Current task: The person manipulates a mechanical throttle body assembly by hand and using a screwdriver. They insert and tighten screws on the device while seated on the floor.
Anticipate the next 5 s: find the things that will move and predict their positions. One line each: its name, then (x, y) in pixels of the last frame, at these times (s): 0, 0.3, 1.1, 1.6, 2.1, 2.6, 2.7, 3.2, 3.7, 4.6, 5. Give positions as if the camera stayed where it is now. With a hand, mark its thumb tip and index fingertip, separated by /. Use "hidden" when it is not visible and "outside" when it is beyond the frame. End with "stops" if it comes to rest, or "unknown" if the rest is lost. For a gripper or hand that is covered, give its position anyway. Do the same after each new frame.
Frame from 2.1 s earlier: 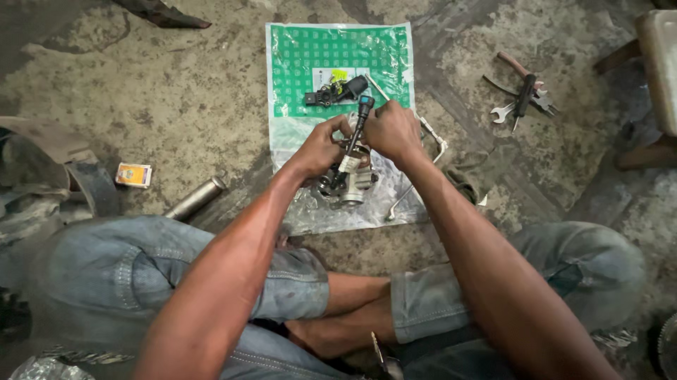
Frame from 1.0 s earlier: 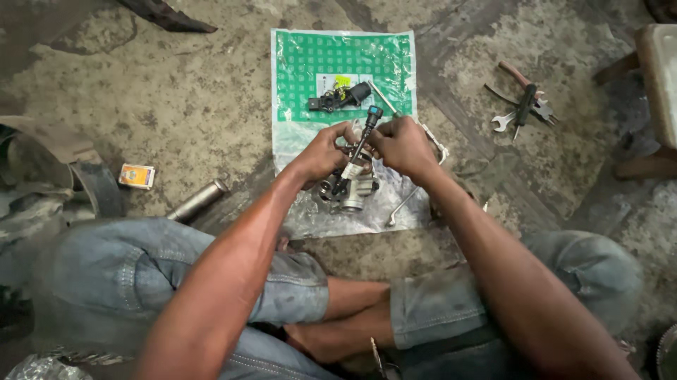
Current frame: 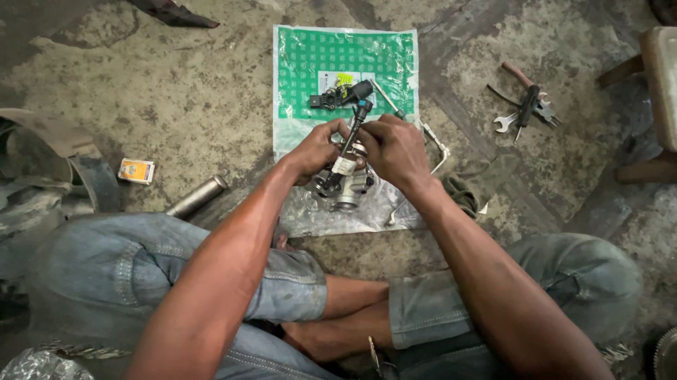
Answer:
left hand: (353, 154)/(350, 142) (359, 157)/(351, 144) (345, 156)/(350, 141) (353, 157)/(352, 143) (356, 157)/(352, 143) (338, 152)/(354, 138) (340, 151)/(355, 140) (336, 154)/(354, 141) (334, 150)/(351, 138) (333, 147)/(347, 134) (350, 156)/(347, 136)
right hand: (360, 133)/(361, 130) (360, 134)/(360, 130) (363, 133)/(365, 130) (362, 139)/(364, 133) (366, 130)/(369, 131) (365, 127)/(372, 135) (370, 126)/(371, 132) (358, 117)/(378, 134) (357, 106)/(376, 127) (374, 132)/(379, 134) (377, 135)/(378, 134)

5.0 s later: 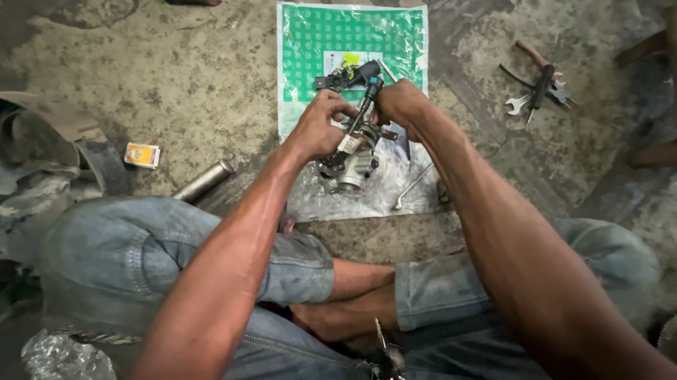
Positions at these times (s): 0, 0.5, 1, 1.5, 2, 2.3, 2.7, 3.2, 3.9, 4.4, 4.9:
metal throttle body with black hose: (353, 159) (351, 157) (343, 152) (336, 151) (340, 147) (340, 147) (340, 147) (340, 147) (340, 147) (342, 139) (355, 132)
black plastic sensor module: (331, 81) (331, 81) (331, 81) (331, 81) (331, 81) (342, 77) (368, 39) (401, 108) (388, 127) (391, 128) (400, 119)
left hand: (356, 140)/(353, 120) (337, 129)/(353, 121) (335, 135)/(335, 120) (308, 130)/(320, 123) (290, 76)/(286, 77) (333, 75)/(330, 68) (359, 67)/(350, 43) (395, 111)/(388, 106) (352, 121)/(360, 99) (350, 168)/(354, 126) (348, 171)/(352, 101)
right hand: (383, 120)/(385, 119) (371, 105)/(378, 106) (411, 115)/(421, 130) (407, 138)/(404, 135) (379, 91)/(380, 76) (348, 84)/(350, 72) (382, 40)/(388, 38) (404, 70)/(391, 88) (371, 117)/(370, 114) (388, 104)/(372, 122) (404, 99)/(379, 106)

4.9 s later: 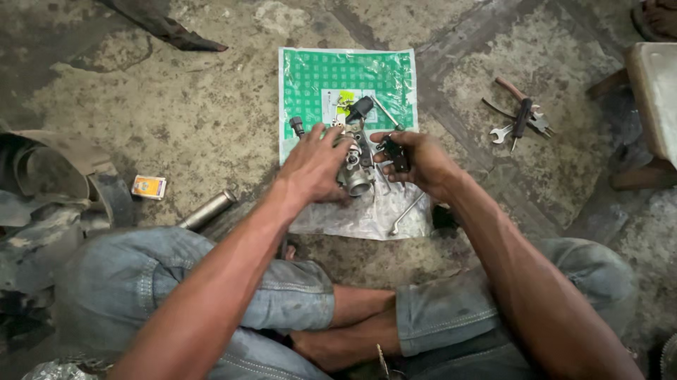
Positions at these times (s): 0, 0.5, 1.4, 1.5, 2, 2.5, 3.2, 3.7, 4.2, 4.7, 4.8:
metal throttle body with black hose: (352, 167) (354, 167) (362, 168) (361, 168) (363, 168) (364, 168) (359, 166) (347, 166) (342, 163) (336, 164) (337, 165)
black plastic sensor module: (395, 154) (383, 154) (385, 154) (382, 156) (376, 165) (375, 164) (379, 164) (362, 153) (356, 160) stops
left hand: (346, 203)/(348, 137) (349, 195)/(339, 142) (341, 182)/(347, 158) (344, 187)/(346, 160) (341, 173)/(346, 162) (340, 177)/(339, 170) (345, 176)/(347, 158) (338, 194)/(344, 139) (333, 193)/(341, 141) (330, 201)/(341, 148) (331, 202)/(341, 147)
right hand: (398, 135)/(375, 141) (379, 166)/(377, 138) (386, 169)/(371, 139) (384, 171)/(368, 139) (378, 174)/(369, 145) (380, 178)/(371, 156) (369, 179)/(370, 149) (402, 147)/(400, 142) (357, 96)/(358, 88) (352, 103)/(359, 99) (353, 106)/(363, 102)

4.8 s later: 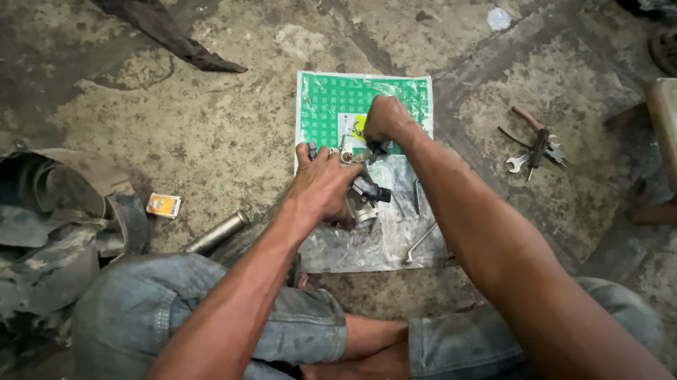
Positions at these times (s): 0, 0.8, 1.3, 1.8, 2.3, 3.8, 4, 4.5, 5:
left hand: (348, 229)/(359, 172) (353, 215)/(361, 173) (354, 228)/(360, 169) (350, 216)/(359, 175) (344, 213)/(365, 174) (362, 204)/(371, 179) (368, 208)/(369, 179) (370, 212)/(368, 182) (370, 211)/(370, 177)
right hand: (368, 128)/(378, 123) (369, 123)/(369, 120) (361, 132)/(360, 127) (382, 111)/(382, 120) (401, 172)/(403, 176) (377, 207)/(373, 200) (377, 206)/(373, 195) (381, 187)/(382, 177) (400, 183)/(398, 180)

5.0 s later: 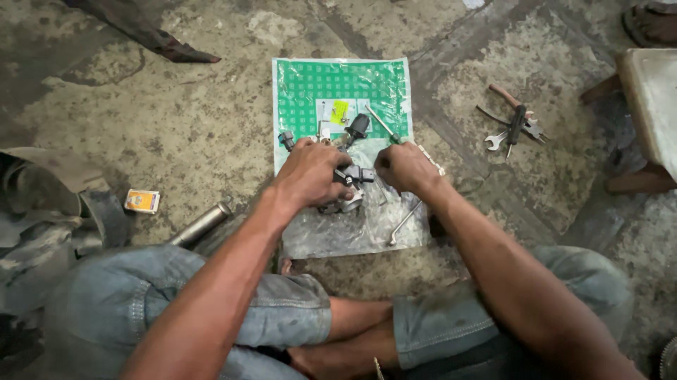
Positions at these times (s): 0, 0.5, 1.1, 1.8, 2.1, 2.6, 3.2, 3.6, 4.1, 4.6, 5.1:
green-handled screwdriver: (394, 136) (394, 136) (394, 136) (396, 140) (419, 116) (392, 121) (384, 127) (383, 139) (388, 140) (400, 149) (404, 152)
left hand: (350, 198)/(349, 164) (351, 198)/(336, 169) (351, 198)/(338, 170) (353, 198)/(348, 164) (354, 198)/(350, 160) (354, 198)/(349, 165) stops
right hand: (381, 171)/(380, 168) (359, 161)/(356, 161) (355, 164)/(354, 157) (407, 167)/(418, 154) (426, 119)/(427, 118) (403, 96)/(407, 84) (392, 107)/(407, 67) (397, 89)/(404, 83) (397, 84)/(405, 70) (392, 84)/(410, 80) (391, 85)/(406, 78)

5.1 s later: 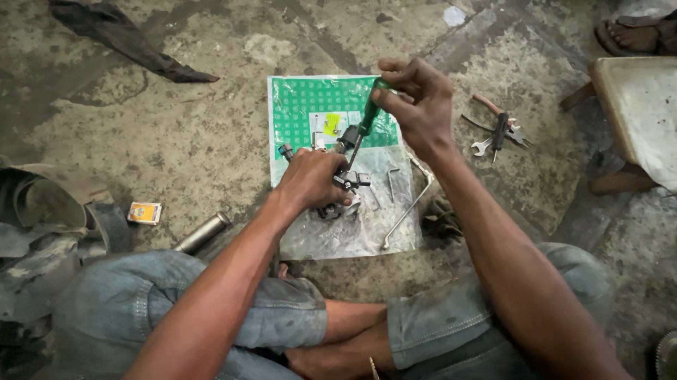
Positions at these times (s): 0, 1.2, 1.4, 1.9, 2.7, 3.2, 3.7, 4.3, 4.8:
right hand: (374, 89)/(388, 82) (367, 89)/(384, 87) (366, 95)/(385, 91) (364, 92)/(379, 80) (367, 87)/(386, 77) (363, 97)/(386, 88) stops

